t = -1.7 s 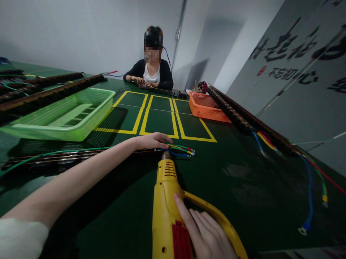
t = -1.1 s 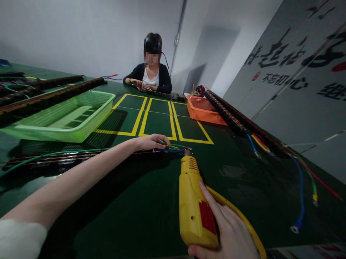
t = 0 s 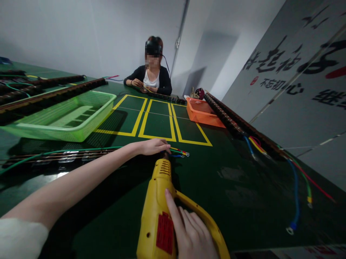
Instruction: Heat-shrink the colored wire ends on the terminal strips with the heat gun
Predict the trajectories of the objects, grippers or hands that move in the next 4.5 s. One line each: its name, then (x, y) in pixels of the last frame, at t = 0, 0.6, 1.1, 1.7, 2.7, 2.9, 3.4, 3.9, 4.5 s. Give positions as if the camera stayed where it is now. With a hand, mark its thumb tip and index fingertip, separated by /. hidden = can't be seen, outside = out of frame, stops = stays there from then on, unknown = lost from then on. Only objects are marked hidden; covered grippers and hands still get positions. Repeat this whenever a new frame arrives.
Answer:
yellow heat gun: (160, 210) (192, 213) (174, 213) (165, 212) (177, 209) (168, 209) (161, 201) (188, 198) (172, 200)
left hand: (172, 146)/(170, 154) (171, 143)/(170, 155) (170, 141)/(170, 153) (166, 148)/(169, 143) (166, 150)/(170, 145) (166, 148)/(170, 145) (166, 148)/(170, 143) stops
right hand: (181, 228)/(170, 192) outside/(203, 193) (188, 231)/(182, 193) (179, 230)/(173, 189) (179, 233)/(188, 191) (161, 238)/(180, 192) outside/(173, 185) (178, 231)/(198, 181) (156, 240)/(186, 183)

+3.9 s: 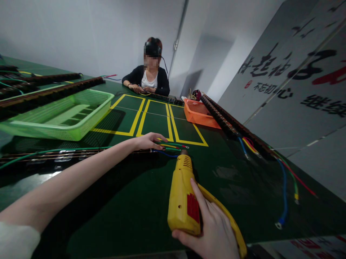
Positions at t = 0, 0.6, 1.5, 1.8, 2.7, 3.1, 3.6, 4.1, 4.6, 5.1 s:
yellow heat gun: (185, 196) (170, 198) (180, 195) (185, 195) (161, 194) (186, 194) (184, 196) (159, 200) (184, 194) (169, 195)
left hand: (164, 150)/(168, 142) (163, 148)/(167, 142) (164, 147)/(166, 142) (164, 147)/(166, 142) (164, 147)/(166, 142) (164, 147)/(166, 143) (165, 147)/(167, 144) (165, 143)/(166, 143) (163, 146)/(166, 141) (161, 144)/(162, 142)
right hand: (175, 228)/(195, 179) (154, 236)/(183, 181) (167, 226)/(192, 179) (171, 221)/(196, 180) (142, 244)/(170, 179) (175, 228)/(196, 179) (169, 227)/(197, 182) (143, 252)/(171, 183) (172, 227)/(197, 181) (151, 235)/(182, 182)

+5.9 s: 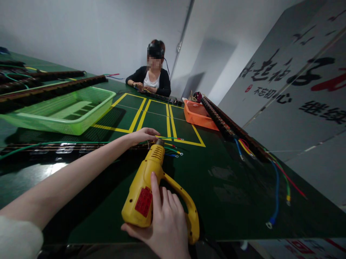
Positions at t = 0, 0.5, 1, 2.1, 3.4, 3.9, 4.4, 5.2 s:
yellow heat gun: (144, 187) (163, 187) (161, 187) (167, 183) (160, 186) (145, 187) (173, 184) (144, 189)
left hand: (160, 140)/(160, 136) (159, 140)/(161, 136) (160, 141)/(161, 138) (160, 139)/(162, 137) (162, 137)/(164, 138) (163, 134)/(164, 138) (163, 133)/(164, 138) (163, 130)/(165, 138)
right hand: (122, 226)/(156, 172) (147, 224)/(175, 174) (143, 222)/(173, 175) (152, 216)/(178, 171) (142, 225)/(171, 175) (125, 230)/(154, 175) (157, 218)/(183, 174) (122, 233)/(155, 176)

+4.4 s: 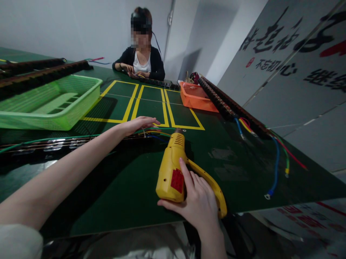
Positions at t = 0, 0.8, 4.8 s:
yellow heat gun: (173, 170) (143, 178) (146, 178)
terminal strip with colored wires: (73, 143) (73, 143) (219, 89)
right hand: (159, 203)/(182, 159) (124, 221)/(152, 164) (234, 98)/(245, 95)

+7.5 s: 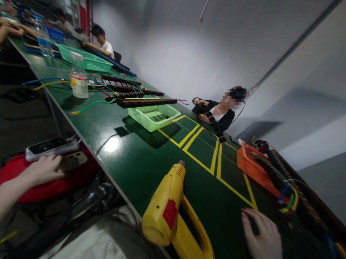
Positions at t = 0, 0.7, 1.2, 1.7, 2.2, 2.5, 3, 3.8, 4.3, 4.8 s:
smartphone in beige case: (73, 160) (87, 155) (107, 147) (145, 172) (149, 173) (151, 171) (153, 186) (152, 188) stops
right hand: (241, 217)/(243, 212) (243, 205)/(242, 202) (168, 177)/(175, 146) (159, 204)/(183, 153) (167, 198)/(185, 153) (157, 201)/(183, 150) (183, 173)/(180, 159) (174, 174)/(178, 162) (173, 177)/(176, 164) (172, 177)/(175, 162)

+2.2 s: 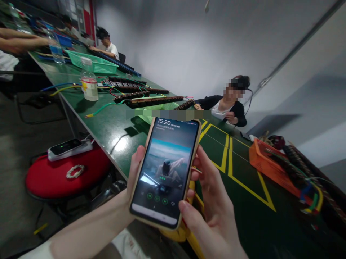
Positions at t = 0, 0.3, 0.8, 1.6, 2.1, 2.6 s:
smartphone in beige case: (165, 173) (166, 170) (169, 185) (168, 187) stops
left hand: (142, 146)/(192, 155) (145, 145)/(192, 156) (155, 152)/(198, 167) (155, 154)/(195, 172) (149, 157)/(190, 171) (151, 156)/(191, 173)
right hand: (183, 197)/(201, 152) (174, 200)/(198, 150) (199, 173)/(194, 158) (189, 174)/(192, 161) (188, 176)/(190, 163) (187, 176)/(189, 161)

